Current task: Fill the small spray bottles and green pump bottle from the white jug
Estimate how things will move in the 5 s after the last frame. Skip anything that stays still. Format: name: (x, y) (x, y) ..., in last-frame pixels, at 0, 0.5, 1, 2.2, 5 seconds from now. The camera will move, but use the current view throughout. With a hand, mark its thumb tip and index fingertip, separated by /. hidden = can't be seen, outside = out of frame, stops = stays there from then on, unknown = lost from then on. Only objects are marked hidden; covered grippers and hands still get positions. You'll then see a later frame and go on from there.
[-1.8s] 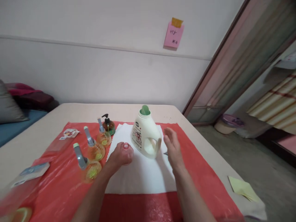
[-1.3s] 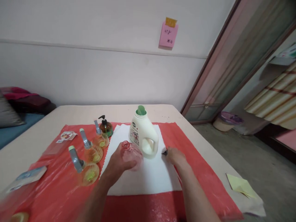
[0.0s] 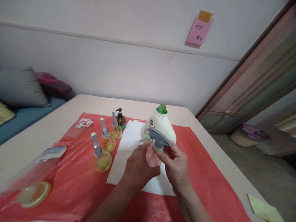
pink spray bottle body: (153, 157) (151, 155) (153, 156) (152, 156) (184, 135)
grey and green spray head: (157, 139) (157, 140) (159, 142) (159, 140) (195, 124)
yellow spray bottle body: (104, 162) (104, 162) (104, 162) (104, 162) (96, 167)
left hand: (157, 165)/(153, 147) (149, 157)/(150, 148) (154, 159)/(151, 149) (156, 156)/(151, 149) (175, 190)/(178, 195)
right hand: (157, 151)/(158, 141) (152, 150)/(159, 147) (154, 148)/(155, 140) (151, 147)/(155, 142) (96, 154)/(99, 151)

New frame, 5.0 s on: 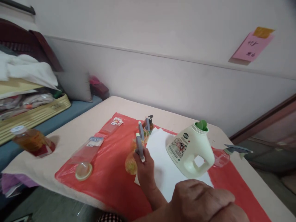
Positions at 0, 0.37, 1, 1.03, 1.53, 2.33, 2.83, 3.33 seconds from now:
white detergent jug: (191, 150) (191, 150) (191, 150) (191, 150) (191, 150) (191, 150) (197, 150) (209, 149)
yellow spray bottle body: (132, 164) (199, 176) (251, 219) (247, 217) (193, 172) (167, 154) (172, 160) (172, 160)
grey and pale yellow spray head: (140, 148) (243, 164) (265, 172) (261, 172) outside (211, 172) hidden hidden
left hand: (234, 219)/outside (241, 216)/(254, 211) outside/(234, 191) outside/(239, 196) (188, 180)/(184, 156) (163, 162)/(158, 147) (172, 155)/(158, 136) (191, 167)/(188, 150)
right hand: (136, 153)/(137, 151) (229, 172)/(227, 162) (266, 183)/(236, 172) (267, 181)/(236, 171) outside (213, 176)/(207, 168) (205, 169)/(200, 164) (213, 161)/(211, 160)

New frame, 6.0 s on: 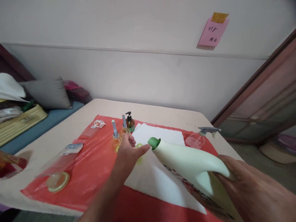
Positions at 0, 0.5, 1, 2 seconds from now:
white detergent jug: (194, 173) (191, 172) (188, 168) (180, 159)
left hand: (148, 146)/(135, 141) (163, 155)/(167, 156) (159, 155)/(168, 153) (153, 150)/(163, 150)
right hand: (218, 168)/(216, 163) (209, 173)/(210, 168) (207, 168)/(206, 158) (201, 161)/(196, 138)

